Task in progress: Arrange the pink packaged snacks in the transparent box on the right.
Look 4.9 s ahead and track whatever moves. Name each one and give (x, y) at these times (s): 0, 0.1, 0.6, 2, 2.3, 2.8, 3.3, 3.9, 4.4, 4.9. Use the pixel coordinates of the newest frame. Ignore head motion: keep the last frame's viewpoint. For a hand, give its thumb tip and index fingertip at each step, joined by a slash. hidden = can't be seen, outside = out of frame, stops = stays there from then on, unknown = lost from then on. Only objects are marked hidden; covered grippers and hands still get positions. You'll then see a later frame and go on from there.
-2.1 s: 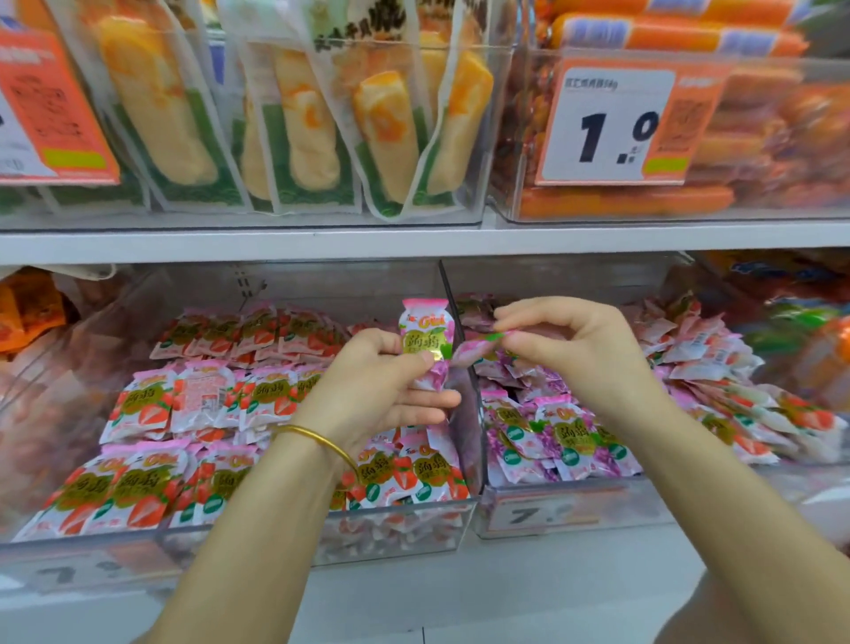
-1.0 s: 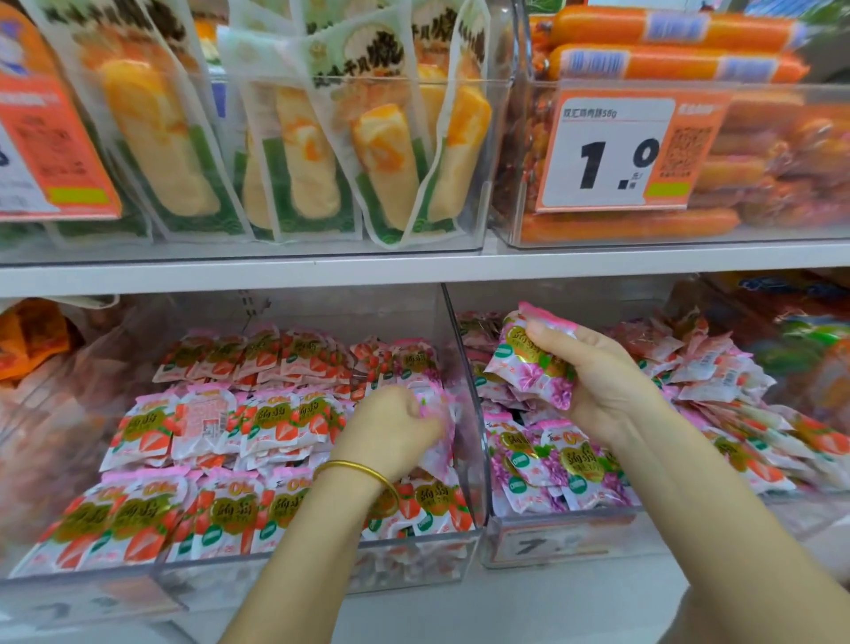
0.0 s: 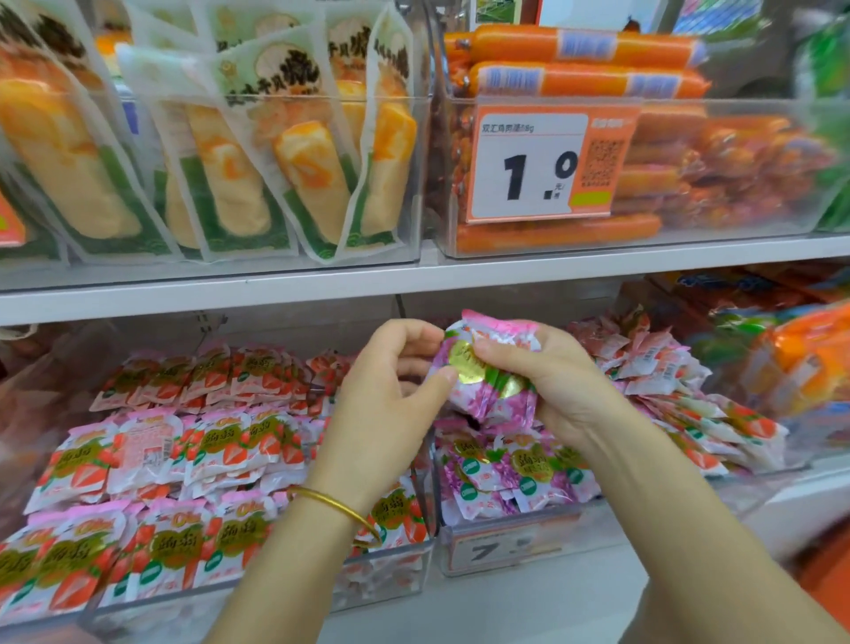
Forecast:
purple grape jelly packets: (489, 368) (549, 349) (590, 371) (547, 385) (547, 385) (547, 385) hidden hidden hidden hidden
purple grape jelly packet: hidden hidden hidden hidden hidden (378, 368) (369, 364) (334, 330) (521, 338) (450, 327)
left hand: (450, 365)/(451, 338) (457, 363)/(468, 340) (585, 447)/(553, 441) (541, 422)/(522, 363) (537, 403)/(523, 344) (316, 351)/(328, 328) (391, 399)/(387, 369) (327, 334)/(320, 312) (387, 355)/(390, 335) (428, 352)/(426, 331)
right hand: (469, 350)/(462, 340) (525, 332)/(527, 326) (549, 354)/(594, 362) (548, 339)/(557, 337) (516, 364)/(526, 328) (482, 348)/(468, 341) (431, 338)/(413, 332) (438, 324)/(423, 324) (510, 336)/(509, 334) (442, 318)/(468, 302)

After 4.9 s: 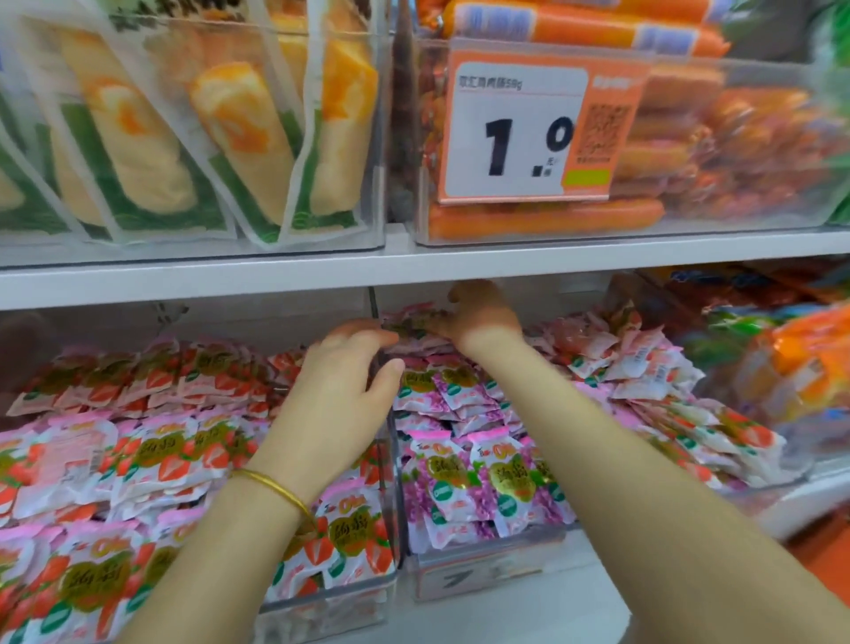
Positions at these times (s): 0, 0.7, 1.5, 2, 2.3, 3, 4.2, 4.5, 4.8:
pink strawberry jelly packets: hidden (593, 330) (605, 339) (447, 377) (369, 376) (276, 393) hidden hidden hidden
left hand: (399, 351)/(398, 326) (519, 370)/(529, 354) (534, 345)/(518, 307) (438, 355)/(432, 340) (330, 359)/(319, 362) (175, 422)/(203, 392) (270, 396)/(283, 369) (451, 380)/(472, 359) (523, 373)/(541, 362)
right hand: (419, 312)/(449, 294) (568, 362)/(590, 331) (606, 339)/(581, 318) (455, 395)/(481, 368) (376, 386)/(393, 378) (263, 366)/(294, 373) (344, 406)/(324, 376) (609, 375)/(590, 354) (586, 414)/(607, 375)

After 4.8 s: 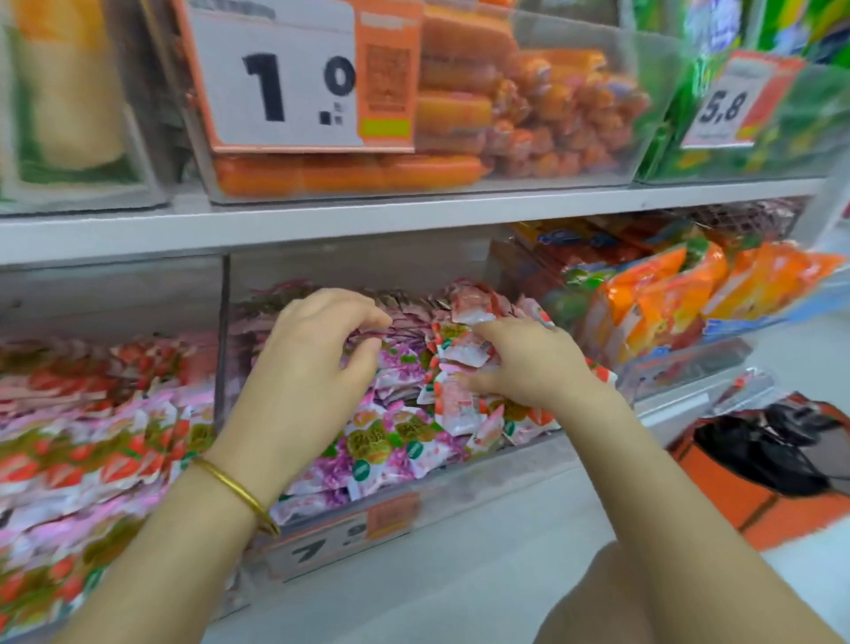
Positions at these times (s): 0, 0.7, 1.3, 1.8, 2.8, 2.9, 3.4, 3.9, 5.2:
pink strawberry jelly packet: (462, 343) (395, 326) (125, 336) (134, 422) (98, 441) (106, 446) (106, 446) hidden hidden
pink strawberry jelly packet: hidden hidden (325, 345) (61, 417) (145, 432) (153, 433) (153, 433) hidden hidden
pink strawberry jelly packet: (458, 401) (458, 401) (458, 401) (458, 401) (458, 401) (458, 401) (458, 401) (458, 401) (458, 381)
left hand: (370, 339)/(389, 326) (399, 329)/(401, 323) (49, 338)/(44, 326) (102, 424)/(113, 389) (128, 518)/(125, 421) (128, 533)/(119, 447) (91, 555)/(128, 405) (402, 373)/(416, 321) (406, 351)/(397, 315)
right hand: (452, 375)/(476, 336) (425, 289)/(414, 305) (334, 321)/(313, 305) (147, 376)/(107, 370) (102, 489)/(182, 438) (96, 464)/(181, 419) (138, 501)/(128, 464) (458, 410)/(461, 397) (466, 361)/(455, 321)

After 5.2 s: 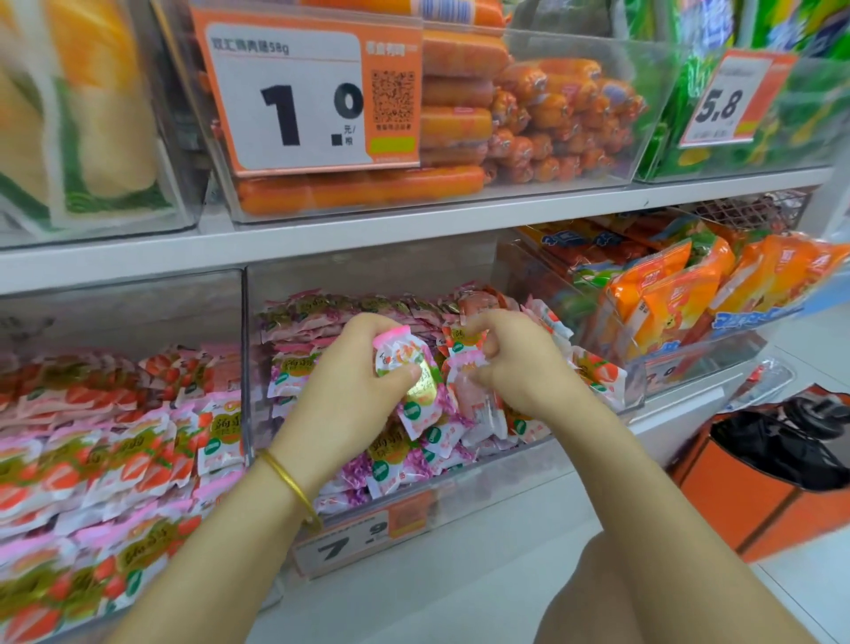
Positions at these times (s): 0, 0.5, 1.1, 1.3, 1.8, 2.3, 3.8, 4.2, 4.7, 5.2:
purple grape jelly packet: (409, 378) (427, 382) hidden hidden hidden hidden hidden hidden hidden hidden
pink strawberry jelly packet: (469, 382) (482, 352) (394, 341) (395, 342) (363, 334) (24, 407) (14, 386) (22, 391) (38, 391) hidden
pink strawberry jelly packet: hidden hidden hidden (458, 332) (456, 320) (233, 379) (142, 348) (159, 371) (154, 374) hidden
left hand: (417, 354)/(407, 320) (448, 382)/(426, 353) (402, 341)/(394, 338) (401, 347)/(397, 338) (390, 366)/(377, 342) (32, 379)/(37, 388) outside outside outside (225, 322)/(231, 287)
right hand: (476, 362)/(464, 323) (496, 316)/(493, 283) (445, 360)/(456, 327) (450, 343)/(459, 341) (508, 289)/(485, 301) (250, 389)/(246, 346) (129, 335)/(150, 344) (151, 354)/(166, 354) (166, 356)/(165, 353) (362, 355)/(352, 348)

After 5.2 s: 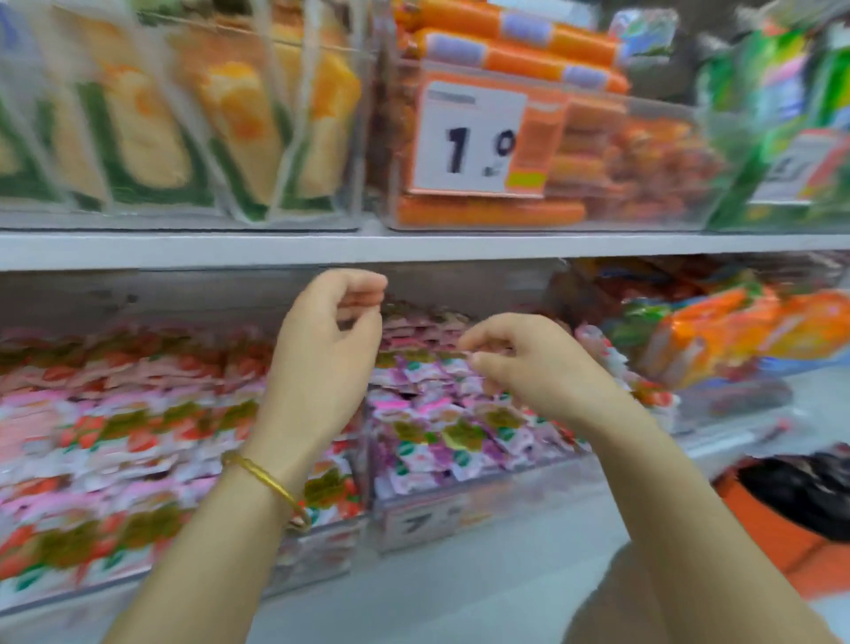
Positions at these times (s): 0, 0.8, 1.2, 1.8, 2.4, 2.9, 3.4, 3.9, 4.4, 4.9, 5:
pink strawberry jelly packet: hidden (525, 383) (502, 328) (470, 339) (451, 324) (424, 308) (425, 312) (431, 314) (198, 344) (201, 340) (211, 341)
pink strawberry jelly packet: hidden hidden hidden (539, 328) (493, 318) (461, 323) (461, 331) (463, 337) (294, 350) (286, 338) (284, 340)
left hand: (363, 310)/(384, 281) (484, 339)/(508, 322) (511, 352)/(506, 321) (476, 352)/(482, 342) (483, 333)/(470, 328) (469, 327)/(448, 313) (468, 336)/(451, 315) (477, 339)/(453, 317) (207, 352)/(207, 365) (204, 339)/(189, 303) (206, 340)/(203, 310)
right hand: (462, 354)/(450, 347) (523, 382)/(551, 365) (513, 315)/(524, 298) (558, 304)/(551, 306) (521, 315)/(520, 315) (531, 349)/(526, 349) (521, 336)/(534, 353) (487, 321)/(488, 334) (273, 335)/(305, 311) (309, 321)/(312, 291) (306, 310)/(304, 286)

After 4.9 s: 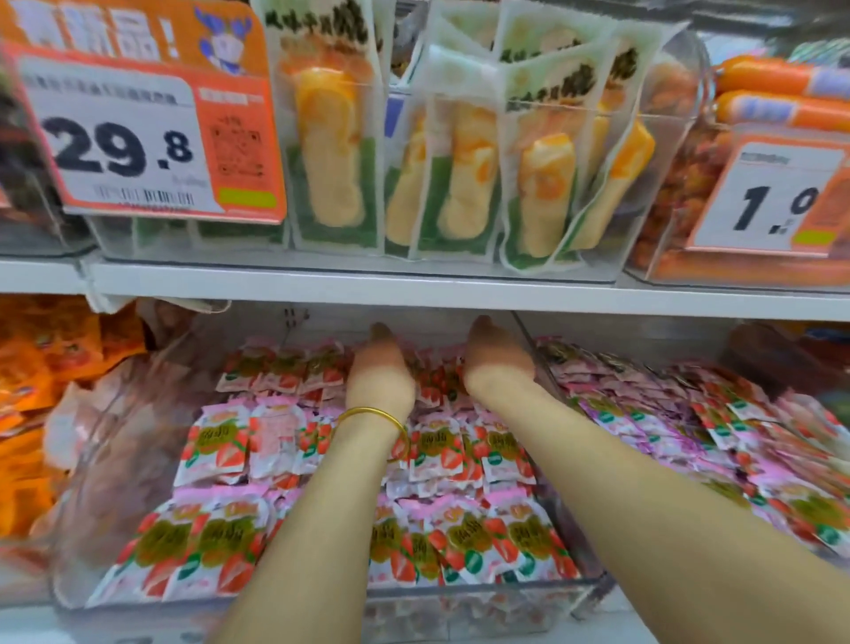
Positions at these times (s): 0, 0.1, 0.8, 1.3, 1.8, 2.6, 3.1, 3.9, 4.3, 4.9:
bunch of pink strawberry jelly packets: hidden hidden hidden hidden (840, 427) (841, 415) (727, 400) (560, 381) (571, 374) (512, 419)
pink strawberry jelly packet: hidden hidden hidden hidden hidden hidden (678, 380) (450, 397) (509, 436) hidden
left hand: (393, 365)/(379, 331) (395, 366)/(390, 338) (398, 413)/(424, 399) (542, 387)/(601, 351) (739, 442)/(799, 423) (756, 436)/(821, 419) (729, 403)/(712, 379) (450, 397)/(458, 384) (509, 398)/(495, 395) (505, 388)/(507, 391)
right hand: (484, 358)/(484, 328) (484, 347)/(479, 323) (445, 398)/(445, 387) (673, 409)/(648, 435) (796, 479)/(821, 458) outside (743, 395)/(701, 398) (540, 378)/(552, 361) (554, 371)/(562, 359) (497, 454)/(502, 406)

